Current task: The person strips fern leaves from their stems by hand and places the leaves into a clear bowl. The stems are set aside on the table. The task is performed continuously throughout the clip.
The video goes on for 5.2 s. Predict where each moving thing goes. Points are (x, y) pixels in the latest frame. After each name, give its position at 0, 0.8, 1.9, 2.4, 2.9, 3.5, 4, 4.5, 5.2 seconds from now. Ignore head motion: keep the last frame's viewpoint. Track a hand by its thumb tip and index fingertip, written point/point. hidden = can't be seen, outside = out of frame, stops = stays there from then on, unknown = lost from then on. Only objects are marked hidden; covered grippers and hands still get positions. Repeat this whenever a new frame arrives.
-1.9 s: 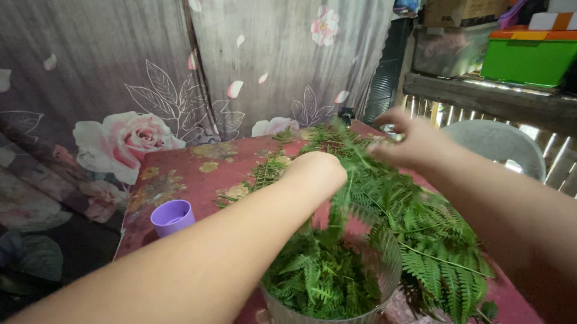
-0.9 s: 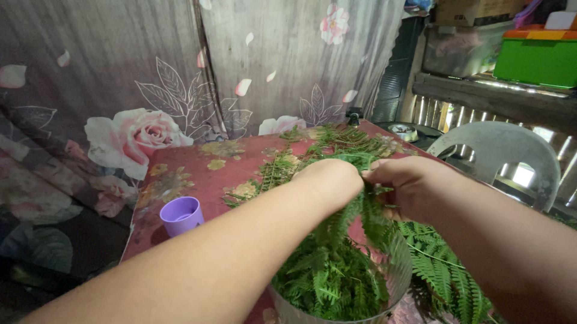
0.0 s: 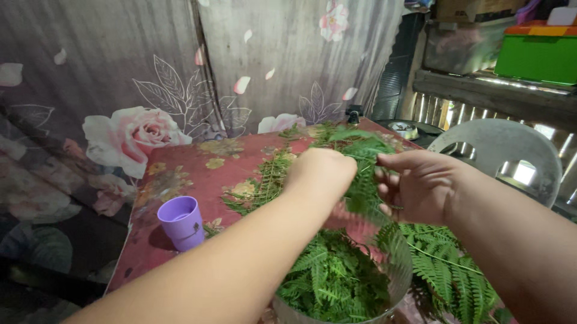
large green fern frond: (368, 167) (380, 172) (372, 161) (368, 166) (365, 181) (374, 178) (396, 188) (374, 186) (409, 182)
left hand: (344, 173)/(343, 176) (354, 214)/(351, 219) (361, 185)/(363, 189) (339, 192)/(339, 198) (354, 167)/(352, 171) (357, 178)/(348, 179) (363, 186)/(368, 191) (371, 181)/(368, 174) (372, 217)/(381, 210)
right hand: (376, 151)/(380, 163) (397, 154)/(407, 162) (375, 152)/(382, 162) (379, 163)/(388, 169) (373, 153)/(367, 181) (377, 157)/(384, 162) (395, 159)/(399, 165) (372, 171)/(373, 173) (402, 148)/(405, 157)

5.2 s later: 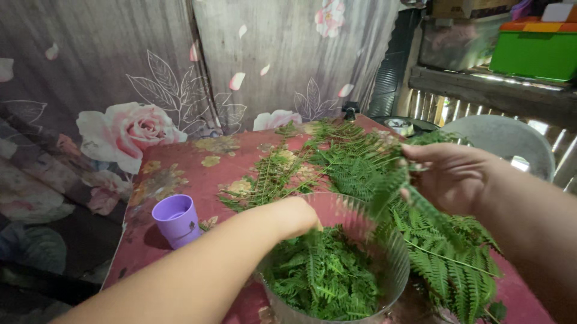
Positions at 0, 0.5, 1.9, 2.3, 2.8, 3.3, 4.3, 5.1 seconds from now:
large green fern frond: (408, 180) (379, 181) (397, 199) (377, 217) (346, 208) (355, 176) (354, 184) (377, 182)
left hand: (370, 215)/(379, 207) (372, 185)/(370, 183) (325, 211)/(321, 214) (351, 189)/(353, 201) (348, 200)/(356, 199) (341, 193)/(340, 196) (337, 206)/(337, 207) (343, 209)/(332, 211)
right hand: (400, 145)/(404, 155) (378, 156)/(372, 163) (404, 181)/(403, 184) (377, 210)/(378, 210) (377, 188)/(373, 204) (363, 175)/(361, 176) (361, 188)/(362, 189) (376, 176)/(377, 178)

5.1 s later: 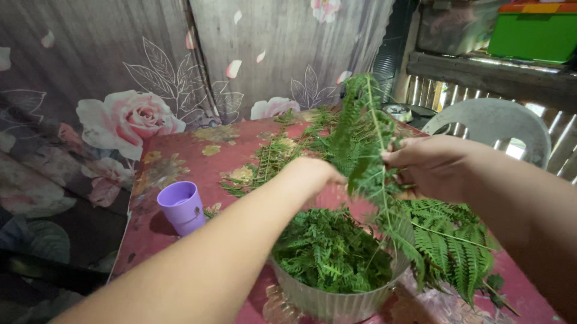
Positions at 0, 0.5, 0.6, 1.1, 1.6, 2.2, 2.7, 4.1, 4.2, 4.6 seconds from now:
large green fern frond: (380, 162) (364, 166) (365, 163) (392, 145) (369, 164) (355, 161) (361, 163) (388, 155) (367, 159) (365, 157)
left hand: (346, 191)/(335, 194) (357, 181)/(355, 181) (353, 180)/(353, 181) (317, 193)/(313, 194) (363, 152)/(360, 160) (353, 163)/(349, 163) (354, 169)/(356, 170) (341, 168)/(342, 171) (349, 160)/(348, 163) (351, 163)/(353, 163)
right hand: (380, 157)/(381, 158) (363, 171)/(364, 166) (365, 171)/(366, 165) (393, 153)/(385, 150) (376, 182)/(372, 178) (361, 163)/(356, 152) (365, 175)/(355, 158) (381, 149)/(383, 149) (374, 156)/(368, 153) (363, 157)/(364, 159)

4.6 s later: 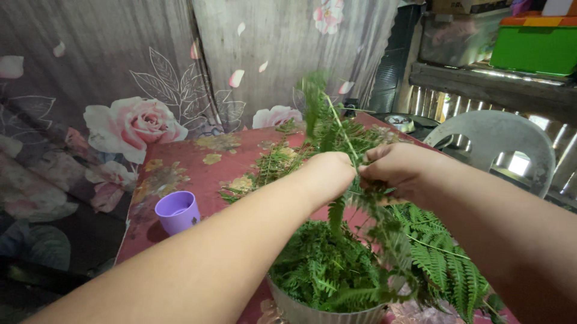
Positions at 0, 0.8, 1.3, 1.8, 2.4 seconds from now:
large green fern frond: (357, 171) (432, 248) stops
small fern sprig: hidden (323, 197) (332, 181) (336, 180) (342, 190)
left hand: (344, 175)/(347, 175) (313, 169)/(315, 177) (324, 170)/(329, 180) (314, 189)/(307, 197) (329, 198)/(327, 202)
right hand: (355, 170)/(357, 172) (354, 184)/(358, 174) (341, 185)/(348, 188) (350, 183)/(356, 185) (352, 186)/(356, 187)

